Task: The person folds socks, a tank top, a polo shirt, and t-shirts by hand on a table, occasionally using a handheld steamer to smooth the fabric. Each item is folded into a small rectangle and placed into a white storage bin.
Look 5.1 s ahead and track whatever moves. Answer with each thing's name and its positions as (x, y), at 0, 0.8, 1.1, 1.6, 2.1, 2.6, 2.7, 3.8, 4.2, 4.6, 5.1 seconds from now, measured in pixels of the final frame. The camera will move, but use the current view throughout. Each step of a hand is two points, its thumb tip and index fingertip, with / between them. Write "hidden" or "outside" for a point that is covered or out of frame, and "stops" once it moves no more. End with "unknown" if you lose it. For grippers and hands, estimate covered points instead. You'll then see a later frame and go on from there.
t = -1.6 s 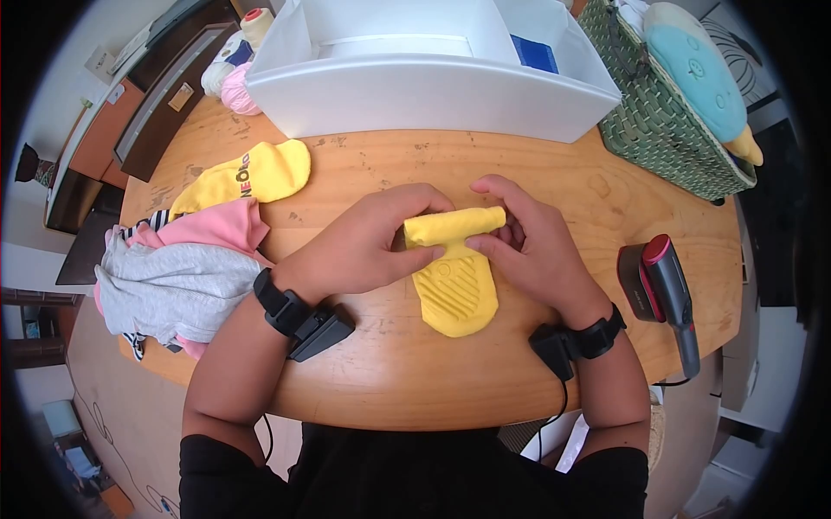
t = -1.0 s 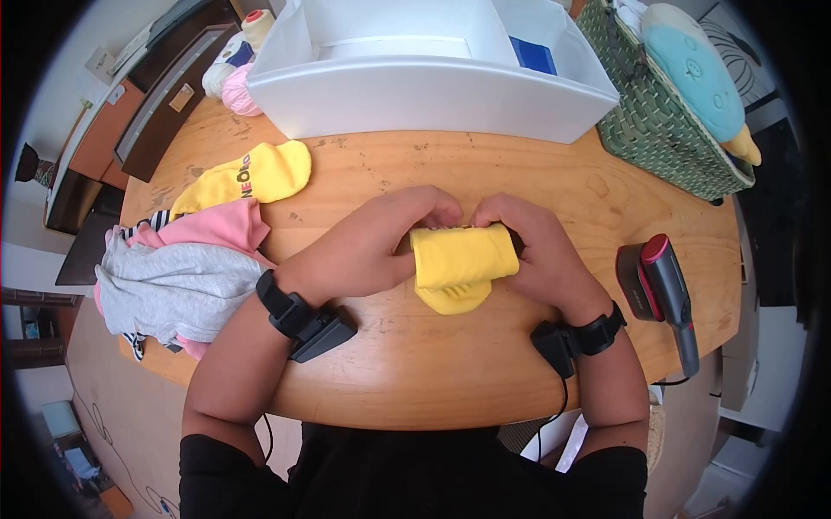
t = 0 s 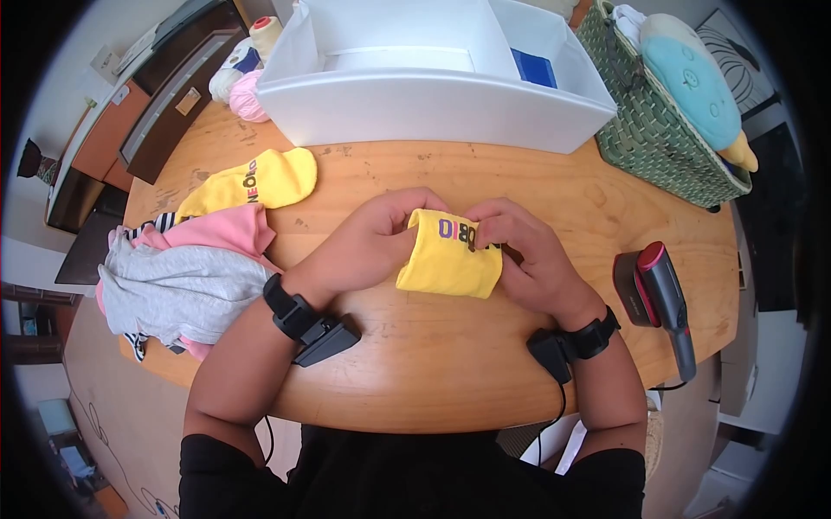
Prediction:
yellow sock with lettering: (451, 256) (448, 255) (447, 249) (453, 253) (456, 266) (470, 257) (470, 257) (470, 257) (482, 263) (460, 242) (422, 195)
gray and pink handheld steamer: (657, 291) (657, 291) (657, 291) (657, 291) (657, 291) (657, 291) (657, 291) (466, 292) (593, 279) (632, 269) (647, 286)
left hand: (441, 237)/(453, 226) (430, 222)/(444, 211) (442, 239)/(450, 216) (448, 238)/(447, 215) (444, 254)/(453, 216) (435, 229)/(437, 225) (435, 218)/(436, 221) (400, 170)/(430, 200) (445, 273)/(436, 235) (438, 245)/(437, 219) (409, 192)/(406, 154)
right hand: (490, 252)/(475, 243) (501, 251)/(477, 247) (474, 263)/(477, 240) (467, 263)/(465, 209) (482, 271)/(494, 226) (592, 270)/(624, 202) (639, 277)/(677, 220) (461, 343)/(459, 258) (585, 317)/(611, 244) (627, 290)/(653, 231) (481, 192)/(473, 211)

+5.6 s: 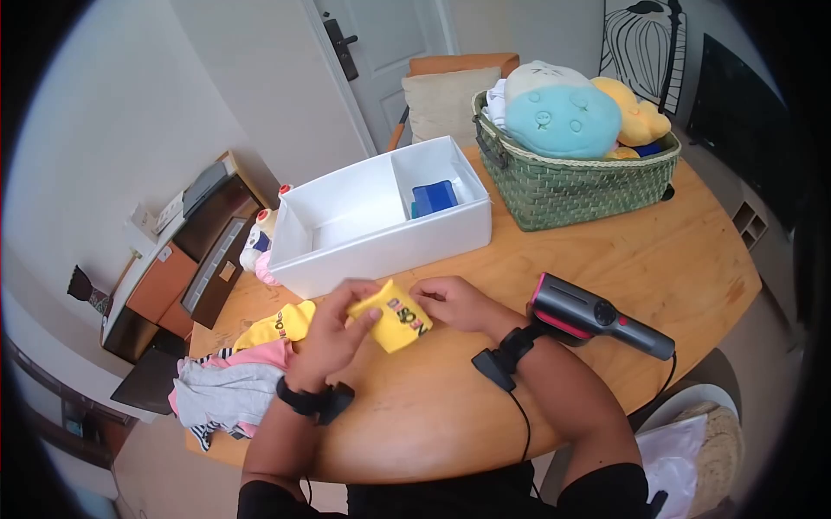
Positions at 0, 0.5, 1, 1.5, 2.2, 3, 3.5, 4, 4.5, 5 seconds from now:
yellow sock with lettering: (393, 317) (432, 185) (430, 197) stops
yellow sock with lettering: (278, 326) (278, 326) (278, 326) (278, 326) (278, 326) (347, 285) (390, 344) (414, 360) (417, 335) (401, 398)
left hand: (379, 310)/(378, 289) (430, 167)/(436, 158) (428, 184)/(430, 169) (383, 198)/(387, 189) (330, 359)/(324, 341) (279, 354)/(259, 311) (353, 326)/(345, 294) (368, 344)/(368, 301) (370, 356)/(380, 335) (365, 402)/(382, 379)
right hand: (410, 301)/(410, 305) (409, 306)/(411, 307) (412, 305)/(412, 306) (413, 304)/(410, 305) (415, 303)/(413, 303) (399, 317)/(392, 276) (418, 383)/(403, 356) (408, 345)/(408, 326) (469, 289)/(457, 271) (400, 395)/(384, 361)

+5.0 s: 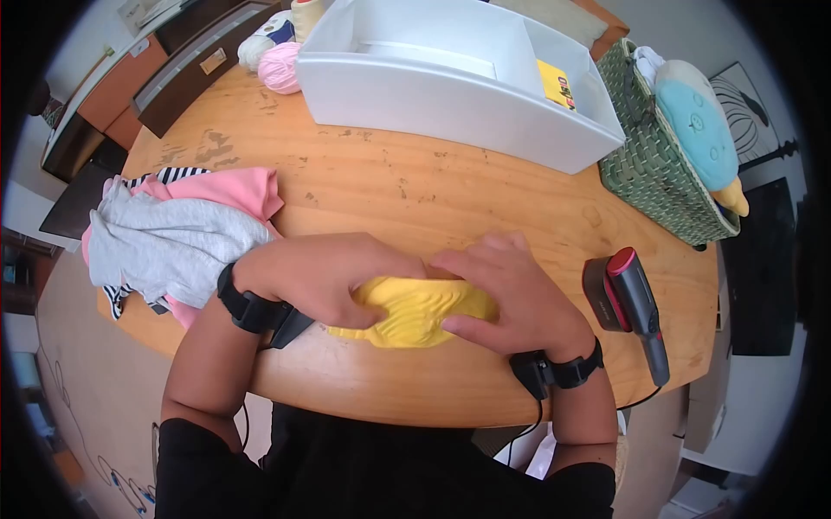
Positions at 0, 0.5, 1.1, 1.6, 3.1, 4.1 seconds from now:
yellow sock with lettering: (413, 311) (436, 331) (437, 303) (431, 305) (436, 257) (438, 251)
left hand: (384, 318)/(419, 289) (420, 281)/(458, 244) (417, 259)/(436, 244) (410, 262)/(445, 249) (425, 231)/(441, 202) (414, 219)/(436, 222)
right hand: (449, 326)/(439, 266) (433, 299)/(432, 267) (471, 269)/(443, 253) (480, 275)/(442, 265) (478, 261)/(433, 243) (484, 263)/(430, 250)

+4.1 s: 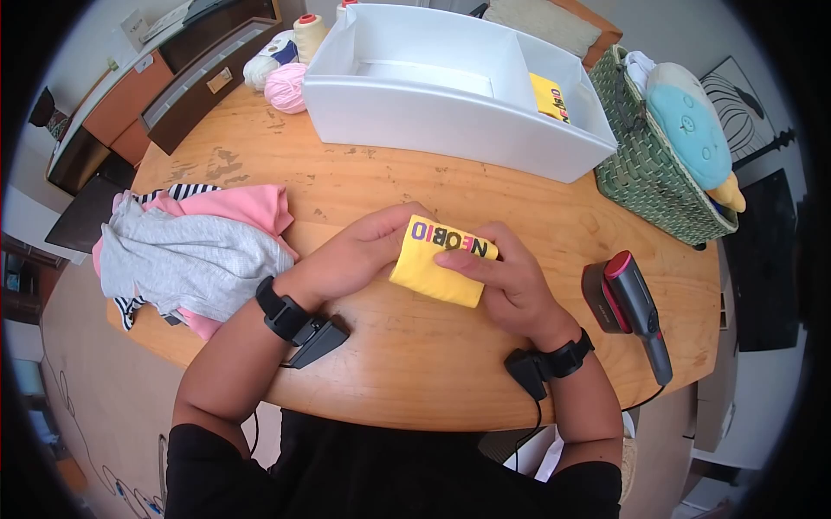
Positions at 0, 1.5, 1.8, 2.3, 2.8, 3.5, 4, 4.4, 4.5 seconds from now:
yellow sock with lettering: (441, 262) (450, 245) (446, 246) (445, 255) (460, 257) (574, 60) (542, 98) (550, 107) (549, 108)
left hand: (417, 232)/(438, 234) (438, 251)/(445, 224) (433, 249)/(440, 224) (433, 260)/(441, 226) (454, 277)/(466, 232) (589, 37)/(599, 43) (552, 81)/(561, 85) (556, 126)/(552, 91) (554, 130)/(550, 91)
right hand: (485, 272)/(434, 260) (455, 273)/(464, 211) (452, 274)/(459, 215) (452, 273)/(455, 228) (472, 260)/(470, 232) (463, 273)/(449, 241) (465, 270)/(447, 250) stops

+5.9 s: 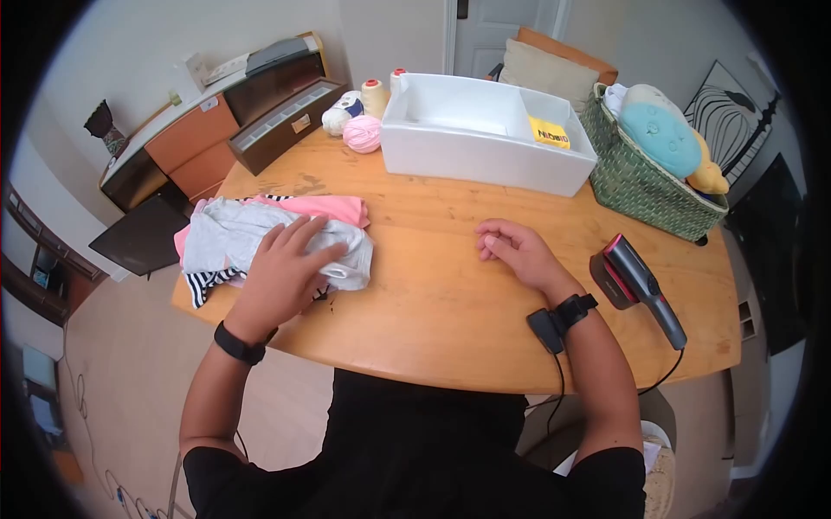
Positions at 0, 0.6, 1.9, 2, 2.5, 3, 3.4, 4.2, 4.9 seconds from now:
gray tank top with burger print: (266, 240) (334, 173) (480, 307) (481, 303) (481, 293) (479, 292) (480, 300) (480, 281) (482, 279)
left hand: (312, 273)/(340, 243) (312, 95)/(310, 91) (419, 279)/(434, 223) (409, 334)/(439, 280) (381, 325)/(415, 277) (365, 364)/(401, 349) (369, 380)/(378, 378) (392, 251)/(385, 247) (421, 332)/(448, 290)
right hand: (487, 240)/(476, 235) (324, 246)/(347, 178) (539, 260)/(552, 216) (530, 302)/(535, 249) (543, 289)/(534, 240) (577, 404)/(557, 375) (576, 403)/(568, 387) (585, 289)/(596, 298) (505, 348)/(497, 305)

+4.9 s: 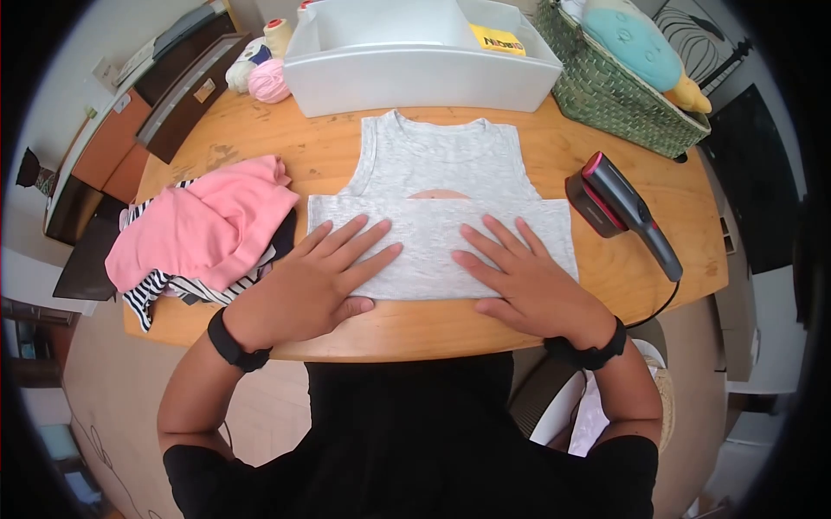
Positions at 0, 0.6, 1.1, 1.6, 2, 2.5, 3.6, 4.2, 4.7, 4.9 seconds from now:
gray tank top with burger print: (439, 227) (439, 227) (438, 219) (436, 250) (434, 250) (432, 239) (369, 249) (371, 260) (361, 260) (357, 262)
left hand: (375, 308)/(397, 249) (381, 257)/(401, 206) (372, 134)/(378, 116) (359, 304)/(365, 275) (392, 300)/(393, 215) (493, 323)/(508, 248) (325, 259)/(319, 240) (302, 266)/(299, 246) (298, 271)/(292, 243) (296, 274)/(295, 242)
right hand: (481, 307)/(462, 255) (531, 236)/(515, 181) (509, 143)/(500, 128) (533, 307)/(525, 280) (523, 261)/(515, 209) (552, 248)/(556, 237) (409, 279)/(389, 259) (331, 219)/(312, 203) (318, 214)/(309, 196) (339, 226)/(320, 186)

